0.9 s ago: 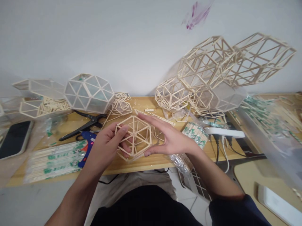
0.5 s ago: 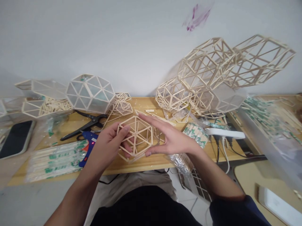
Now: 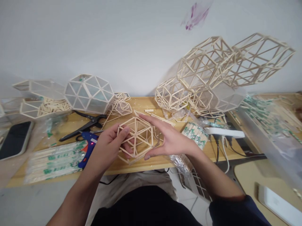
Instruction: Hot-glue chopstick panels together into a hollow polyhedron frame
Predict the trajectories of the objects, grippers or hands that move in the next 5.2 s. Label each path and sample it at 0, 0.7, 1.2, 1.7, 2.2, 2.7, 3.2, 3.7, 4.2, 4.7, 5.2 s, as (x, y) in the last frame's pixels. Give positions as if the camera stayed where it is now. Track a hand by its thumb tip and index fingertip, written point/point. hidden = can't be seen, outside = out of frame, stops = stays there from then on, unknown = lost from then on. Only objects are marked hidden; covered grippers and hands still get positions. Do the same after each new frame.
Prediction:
left hand: (134, 126)/(132, 135) (133, 127)/(131, 136) (136, 133)/(131, 134) (140, 135)/(130, 136) (140, 135)/(131, 137) (135, 123)/(132, 126) (141, 116)/(138, 122) (139, 116)/(137, 124) (142, 122)/(133, 123) (140, 121)/(134, 124) (144, 122)/(136, 125)
right hand: (144, 160)/(137, 114) (142, 160)/(135, 117) (141, 159)/(136, 117) (142, 159)/(139, 117) (141, 159)/(138, 119) (141, 160)/(138, 118) (140, 160)/(137, 119) (141, 158)/(139, 122) (141, 159)/(144, 118) (140, 156)/(145, 139) (142, 156)/(141, 150)

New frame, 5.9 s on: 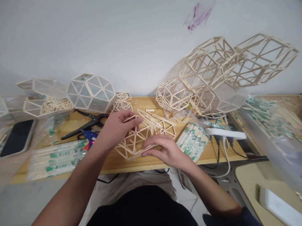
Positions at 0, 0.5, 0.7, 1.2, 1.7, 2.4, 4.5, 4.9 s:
small hexagonal chopstick frame: (133, 137) (133, 137) (133, 136) (133, 137) (133, 137) (133, 138) (136, 131) (139, 130)
blue hot glue gun: (90, 137) (90, 137) (90, 137) (90, 137) (90, 137) (90, 137) (104, 149) (106, 147)
left hand: (146, 121)/(139, 123) (145, 120)/(140, 122) (146, 121)/(140, 122) (146, 122)/(140, 123) (147, 118)/(142, 123) (149, 118)/(142, 124) (131, 148)/(123, 145) unknown
right hand: (141, 155)/(140, 150) (141, 153)/(140, 149) (141, 154)/(140, 149) (140, 155)/(142, 152) (140, 154)/(143, 152) (141, 156)/(142, 153) (138, 149)/(140, 147) (140, 150)/(141, 146)

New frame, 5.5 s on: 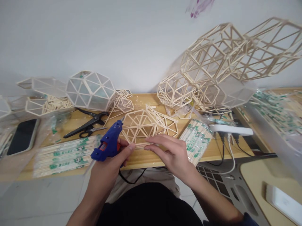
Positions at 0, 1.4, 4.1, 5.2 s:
blue hot glue gun: (109, 142) (108, 142) (101, 159) (104, 157)
left hand: (133, 143)/(125, 143) (133, 144)/(124, 145) (108, 167)/(97, 154) (117, 158)/(104, 158)

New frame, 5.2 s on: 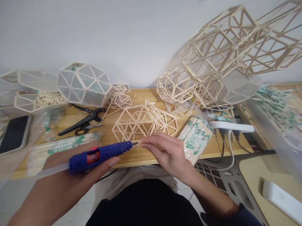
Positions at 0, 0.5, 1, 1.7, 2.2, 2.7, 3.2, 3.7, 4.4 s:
small hexagonal chopstick frame: (134, 125) (134, 125) (134, 124) (134, 125) (134, 125) (136, 125) (138, 125) stops
blue hot glue gun: (98, 157) (96, 156) (94, 155) (103, 152) (92, 154) (93, 145) (94, 140) (89, 144) (89, 144)
right hand: (145, 146)/(141, 143) (145, 145)/(141, 144) (145, 145)/(140, 144) (145, 145)/(140, 144) (145, 145)/(140, 144) (145, 144)/(142, 142) (150, 142)/(148, 141) stops

